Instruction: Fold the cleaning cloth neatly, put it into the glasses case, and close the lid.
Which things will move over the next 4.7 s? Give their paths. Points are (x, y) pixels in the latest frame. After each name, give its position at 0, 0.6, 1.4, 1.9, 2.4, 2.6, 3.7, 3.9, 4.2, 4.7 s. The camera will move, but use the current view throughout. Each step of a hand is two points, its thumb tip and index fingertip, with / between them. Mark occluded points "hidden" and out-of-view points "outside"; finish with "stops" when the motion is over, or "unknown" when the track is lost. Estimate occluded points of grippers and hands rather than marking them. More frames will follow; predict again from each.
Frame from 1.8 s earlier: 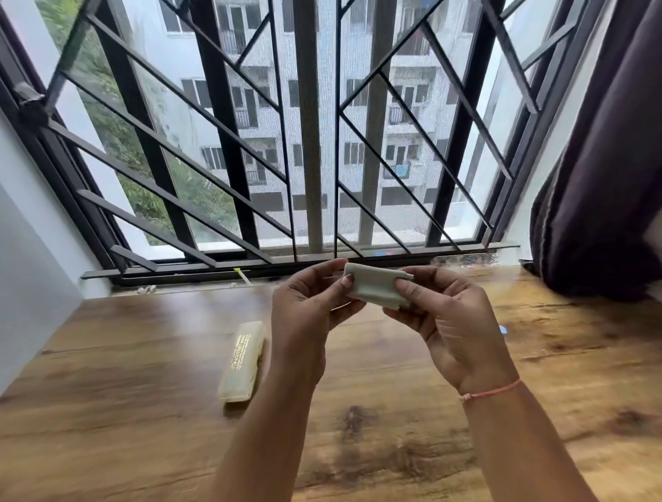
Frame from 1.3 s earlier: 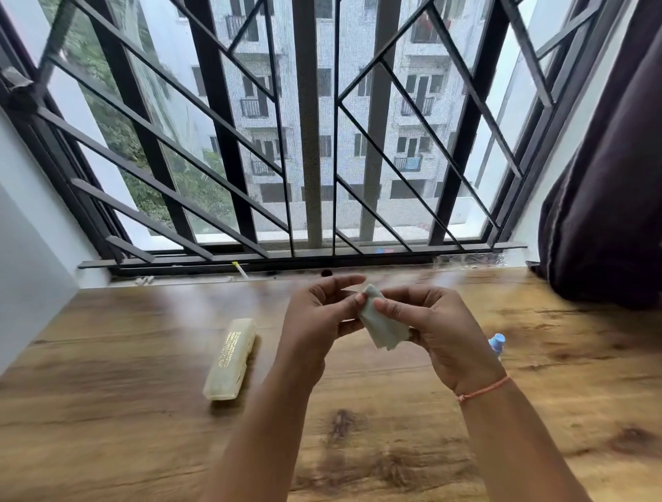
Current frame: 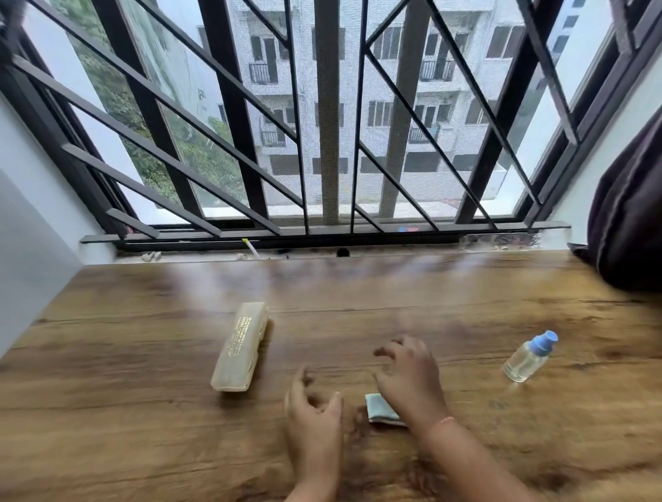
pale green cleaning cloth: (383, 409) (383, 409) (383, 409) (383, 409) (384, 409) (379, 411) (362, 327) (362, 326) (370, 327) (370, 326)
translucent yellowish glasses case: (240, 347) (260, 334) (372, 342) (374, 339) (373, 340) (373, 340) (361, 339) (361, 338) (369, 338) (369, 338)
left hand: (338, 396)/(311, 371) (283, 376)/(239, 362) (336, 361)/(312, 327) stops
right hand: (378, 369)/(371, 348) (300, 324)/(285, 299) (414, 349)/(403, 327) (404, 307)/(399, 301) (386, 387)/(380, 385) (380, 391)/(375, 386) (364, 329)/(368, 333) (366, 324)/(365, 326) (364, 349)/(368, 334) (369, 342)/(375, 320)

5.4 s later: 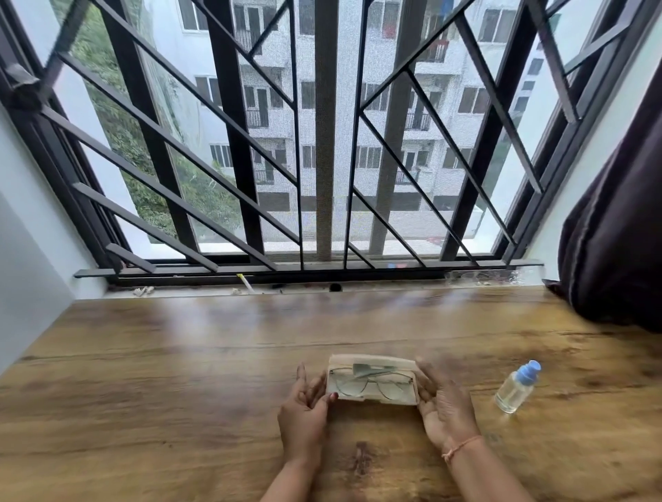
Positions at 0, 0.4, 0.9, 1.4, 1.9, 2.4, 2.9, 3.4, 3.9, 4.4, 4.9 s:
translucent yellowish glasses case: (372, 380) (370, 379) (365, 379) (362, 378) (270, 370) (247, 377) stops
small clear spray bottle with blue cap: (516, 388) (516, 388) (516, 388) (516, 388) (516, 388) (516, 388) (516, 388) (516, 388) (521, 392) (454, 354) (303, 309)
left hand: (333, 398)/(301, 363) (331, 391)/(315, 365) (333, 390)/(330, 373) (330, 389)/(326, 376) (268, 401)/(252, 403) (256, 415)/(243, 419) (249, 430)/(240, 419) (279, 432)/(247, 416) (504, 415)/(490, 367) (451, 383)/(458, 361) (307, 338)/(315, 314)
right hand: (411, 366)/(418, 365) (405, 381)/(404, 367) (400, 379)/(397, 370) (397, 376)/(400, 373) (297, 342)/(297, 335) (275, 361)/(272, 338) (282, 372)/(280, 330) (424, 405)/(419, 389) (503, 395)/(518, 394) (453, 368)/(458, 355) (312, 329)/(301, 315)

